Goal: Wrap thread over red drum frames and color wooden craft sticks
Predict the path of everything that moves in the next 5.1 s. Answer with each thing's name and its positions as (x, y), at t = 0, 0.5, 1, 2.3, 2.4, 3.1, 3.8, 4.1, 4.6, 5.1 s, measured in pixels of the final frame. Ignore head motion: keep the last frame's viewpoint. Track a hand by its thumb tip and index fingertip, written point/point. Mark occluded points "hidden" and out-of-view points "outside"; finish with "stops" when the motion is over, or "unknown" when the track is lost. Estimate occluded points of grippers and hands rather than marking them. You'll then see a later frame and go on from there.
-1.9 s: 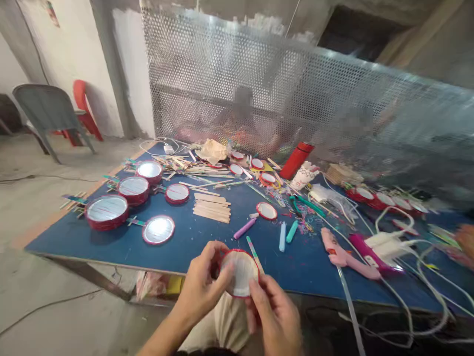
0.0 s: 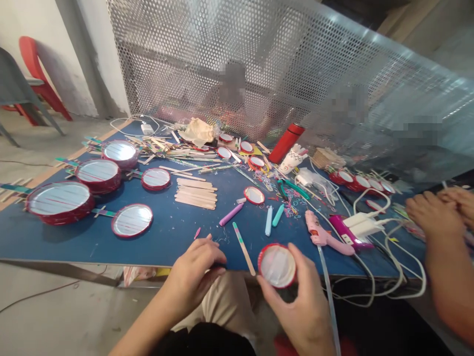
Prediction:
red-rimmed drum frame with thread: (277, 266) (256, 265) (250, 262) (250, 263) (249, 263) (248, 262) (247, 239) stops
green-tipped painted craft stick: (243, 247) (243, 247) (243, 247) (241, 238) (240, 239) (240, 239) (246, 220) stops
purple marker: (232, 213) (232, 213) (232, 213) (232, 213) (232, 213) (232, 213) (232, 213) (232, 213) (227, 218) (277, 214)
left hand: (220, 263)/(226, 266) (229, 278)/(241, 255) (234, 279)/(238, 260) (238, 282)/(240, 265) (239, 282)/(240, 265) (229, 288)/(234, 246) (222, 272)/(225, 244) (219, 253)/(224, 263) (177, 213)/(183, 232) (190, 219)/(193, 234)
right hand: (263, 269)/(288, 244) (256, 273)/(253, 241) (252, 276)/(250, 240) (255, 275)/(245, 241) (255, 276)/(244, 242) (252, 281)/(241, 239) (243, 246)/(248, 220) (281, 290)/(271, 265) (240, 211)/(234, 213) (267, 207)/(263, 197)

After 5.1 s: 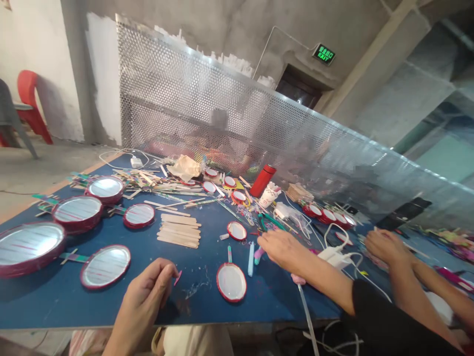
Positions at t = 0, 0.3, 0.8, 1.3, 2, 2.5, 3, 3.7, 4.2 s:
purple marker: (258, 254) (262, 264) stops
short thin wooden stick: hidden hidden hidden hidden hidden hidden hidden (218, 241) (198, 288)
left hand: (175, 262)/(176, 279) (171, 261)/(173, 279) (176, 261)/(175, 281) (152, 257)/(159, 265) (159, 259)/(160, 268) (171, 264)/(168, 269) (176, 268)/(166, 299) (190, 277)/(188, 272) (198, 288)/(187, 302)
right hand: (251, 245)/(247, 234) (242, 244)/(240, 242) (240, 179)/(242, 173) (236, 249)/(237, 254) (175, 280)/(177, 284) (272, 215)/(278, 219) (273, 221)/(272, 227) (222, 243)/(223, 243) (210, 292)/(211, 270)

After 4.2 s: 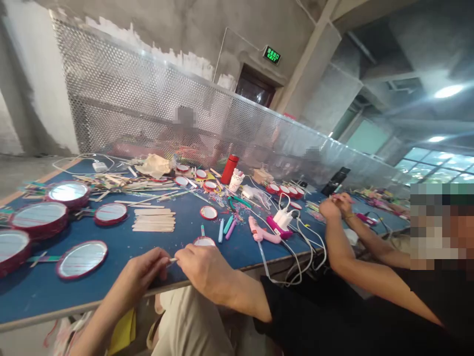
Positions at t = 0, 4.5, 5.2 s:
short thin wooden stick: (173, 260) (167, 246) (169, 249)
left hand: (171, 257)/(164, 272) (161, 249)/(161, 259) (160, 252)/(162, 263)
right hand: (184, 262)/(184, 246) (252, 249)/(253, 247) (241, 245)/(240, 240)

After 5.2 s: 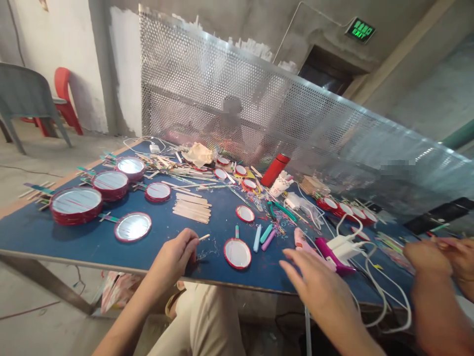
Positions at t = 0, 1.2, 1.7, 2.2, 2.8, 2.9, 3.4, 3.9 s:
red-rimmed drum frame with thread: (237, 253) (222, 265) (220, 267) (220, 268) (218, 268) (218, 268) (217, 269) (223, 264)
green-tipped painted craft stick: (237, 234) (212, 237) (208, 241) (207, 243) (205, 243) (205, 243) (205, 244) (212, 238)
right hand: (285, 260)/(283, 253) (212, 271)/(232, 239) (211, 274)/(227, 238) (211, 276)/(224, 239) (211, 274)/(222, 239) (211, 274)/(221, 239) (209, 273)/(219, 238) (215, 272)/(228, 241)

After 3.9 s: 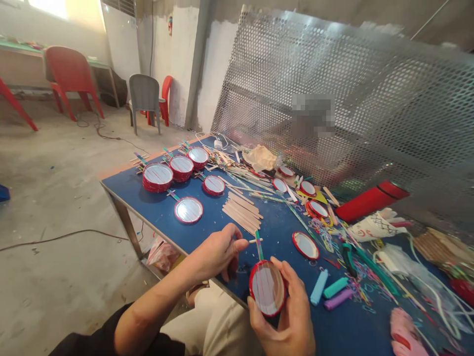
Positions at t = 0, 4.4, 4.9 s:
red-rimmed drum frame with thread: (267, 288) (189, 204) (189, 204)
green-tipped painted craft stick: (260, 251) (174, 191) (174, 191)
short thin wooden stick: (256, 240) (171, 189) (171, 189)
left hand: (250, 241)/(241, 246) (246, 250)/(235, 254) (243, 252)/(238, 259)

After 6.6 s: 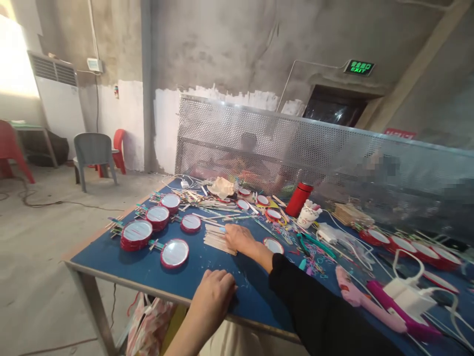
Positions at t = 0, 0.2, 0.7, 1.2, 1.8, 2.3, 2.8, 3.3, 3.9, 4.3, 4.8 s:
light blue marker: (302, 265) (302, 265) hidden hidden (264, 279) (273, 326) outside (281, 286) (268, 293) stops
plain wooden craft stick: hidden hidden (239, 239) (243, 244) (250, 252) (245, 288) (241, 282) (237, 285) (241, 275) stops
left hand: (230, 282)/(231, 291) (230, 283)/(231, 292) (228, 275)/(231, 275) (226, 270)/(227, 265) (240, 283)/(235, 283) (250, 314)/(241, 303) (246, 284)/(238, 296) (236, 289)/(235, 295) (236, 290)/(236, 297) stops
right hand: (224, 239)/(225, 232) (225, 239)/(227, 232) (239, 245)/(243, 239) unknown

